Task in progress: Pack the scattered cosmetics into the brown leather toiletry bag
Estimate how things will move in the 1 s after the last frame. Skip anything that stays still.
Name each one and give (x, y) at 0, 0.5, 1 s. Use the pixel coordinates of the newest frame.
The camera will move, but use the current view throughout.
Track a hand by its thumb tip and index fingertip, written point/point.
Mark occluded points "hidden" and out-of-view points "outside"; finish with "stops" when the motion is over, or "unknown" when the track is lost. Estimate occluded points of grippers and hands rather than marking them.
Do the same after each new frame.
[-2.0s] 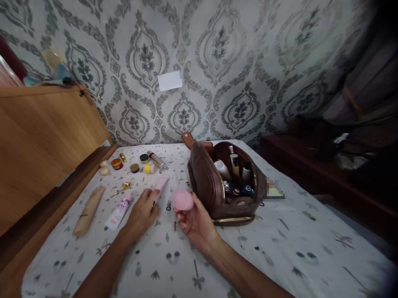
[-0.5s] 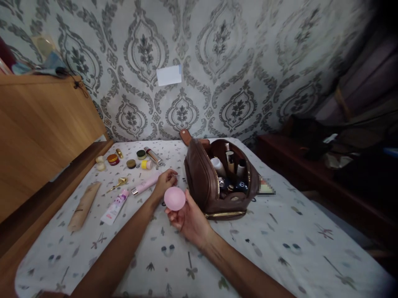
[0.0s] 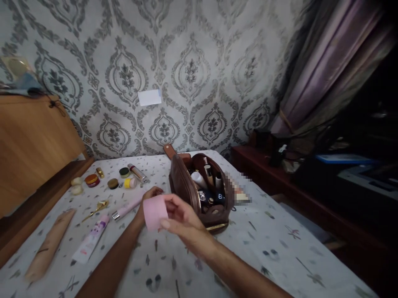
round pink jar: (155, 213) (178, 189) (193, 153)
right hand: (162, 222)/(158, 203) (180, 199)/(181, 170) (193, 159)/(190, 145)

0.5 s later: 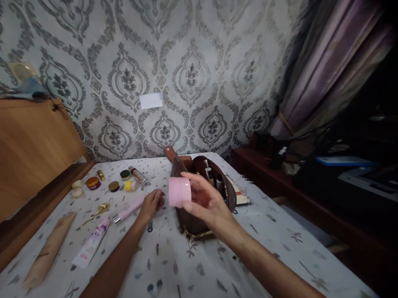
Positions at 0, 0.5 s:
round pink jar: (180, 192) (194, 156)
right hand: (182, 201)/(182, 173) (194, 161)/(190, 147)

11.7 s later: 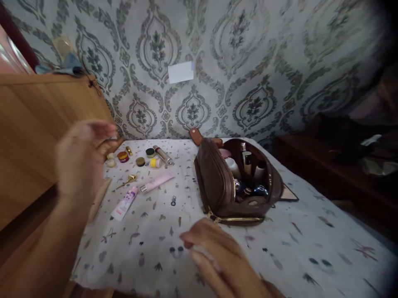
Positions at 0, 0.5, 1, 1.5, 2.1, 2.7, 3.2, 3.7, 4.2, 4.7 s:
red jar with gold lid: (123, 156) (123, 156) (123, 156) (123, 156) (123, 156) (124, 155) (125, 156) (129, 157) (151, 172) (166, 187)
left hand: (99, 128)/(109, 128) (150, 170)/(156, 161) (154, 169)/(156, 162) (159, 170)/(160, 162) unknown
right hand: (195, 261)/(181, 246) (155, 213)/(149, 213) (156, 216)/(150, 216) (157, 218)/(149, 217) (156, 217)/(150, 217) (155, 216)/(150, 218) (155, 216)/(150, 218) (155, 216)/(150, 217) (168, 194)/(165, 191) (172, 188)/(172, 187)

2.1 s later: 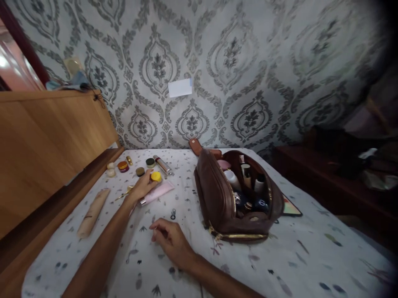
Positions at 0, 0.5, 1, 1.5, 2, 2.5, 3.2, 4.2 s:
red jar with gold lid: (123, 166) (124, 165) (125, 166) (129, 168) (150, 183) (165, 200) (165, 204) (161, 202)
right hand: (155, 232)/(149, 233) (154, 231)/(148, 233) (154, 231)/(148, 233) (154, 231)/(148, 232) (167, 207)/(165, 203) (172, 200)/(171, 199) (171, 198)/(164, 205) (172, 203)/(169, 193)

